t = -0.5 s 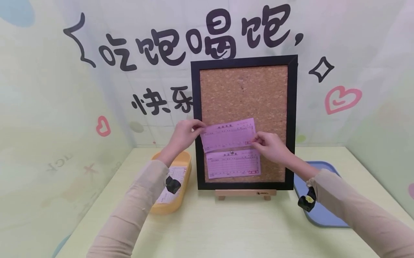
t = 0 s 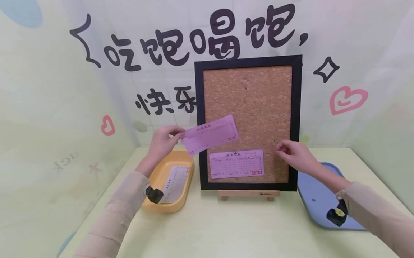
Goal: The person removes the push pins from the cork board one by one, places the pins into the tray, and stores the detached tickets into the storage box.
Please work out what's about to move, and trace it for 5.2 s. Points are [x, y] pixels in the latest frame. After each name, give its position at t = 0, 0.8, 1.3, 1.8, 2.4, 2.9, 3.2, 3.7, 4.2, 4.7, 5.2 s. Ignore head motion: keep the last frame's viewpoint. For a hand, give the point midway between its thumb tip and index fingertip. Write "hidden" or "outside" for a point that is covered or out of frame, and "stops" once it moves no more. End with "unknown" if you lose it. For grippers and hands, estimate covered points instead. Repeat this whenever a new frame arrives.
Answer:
pink paper ticket: [210, 135] [183, 154] [170, 163] [166, 177] [174, 184] stops
small dark push pin: [277, 149] [306, 168] [313, 178] [315, 185] [317, 193] [316, 198] [316, 200] stops
left hand: [180, 132] [153, 158] [142, 171] [144, 180] [154, 191] [157, 193] [157, 192] [158, 187] [174, 175] [193, 162] [201, 160]
right hand: [270, 152] [299, 169] [306, 178] [309, 185] [310, 192] [309, 198] [309, 200] [310, 201] [308, 191] [292, 178] [274, 169]

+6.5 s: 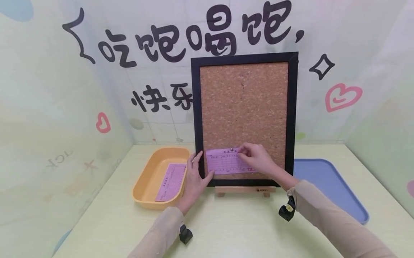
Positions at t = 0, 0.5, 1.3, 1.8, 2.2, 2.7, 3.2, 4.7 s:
small dark push pin: [232, 149] [232, 149] [232, 150] [233, 150] [232, 149] [232, 151] [233, 150] [244, 158]
right hand: [232, 154] [232, 153] [229, 152] [229, 152] [228, 151] [227, 152] [227, 152] [239, 159]

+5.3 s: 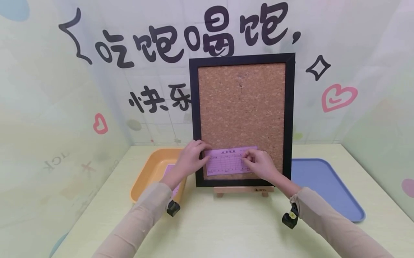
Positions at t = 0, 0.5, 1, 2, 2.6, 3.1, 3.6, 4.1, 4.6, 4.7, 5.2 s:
pink paper ticket: [232, 161] [232, 161] [232, 161] [231, 162] [222, 163] [210, 161] [187, 161] [171, 166] [162, 170] [161, 169] [164, 172]
small dark push pin: [243, 158] [242, 158] [243, 158] [244, 160] [261, 163] [283, 167] [299, 173] [305, 178] [310, 186] [311, 188] [311, 192]
left hand: [204, 152] [207, 154] [207, 154] [203, 158] [192, 158] [180, 160] [156, 167] [141, 174] [134, 179] [134, 180] [138, 183]
right hand: [237, 160] [237, 160] [237, 160] [239, 161] [256, 164] [278, 168] [292, 174] [298, 178] [304, 187] [304, 188] [305, 192]

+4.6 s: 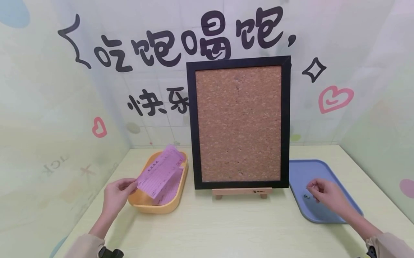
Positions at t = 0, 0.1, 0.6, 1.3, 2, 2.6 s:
pink paper ticket: [160, 172] [159, 172] [163, 174] [165, 180] [165, 180] hidden
small dark push pin: [308, 187] [309, 188] [309, 192] [308, 196] [309, 198] hidden
left hand: [133, 182] [133, 183] [137, 186] [144, 189] [145, 186] unknown
right hand: [301, 188] [302, 189] [303, 193] [301, 195] [302, 200] unknown

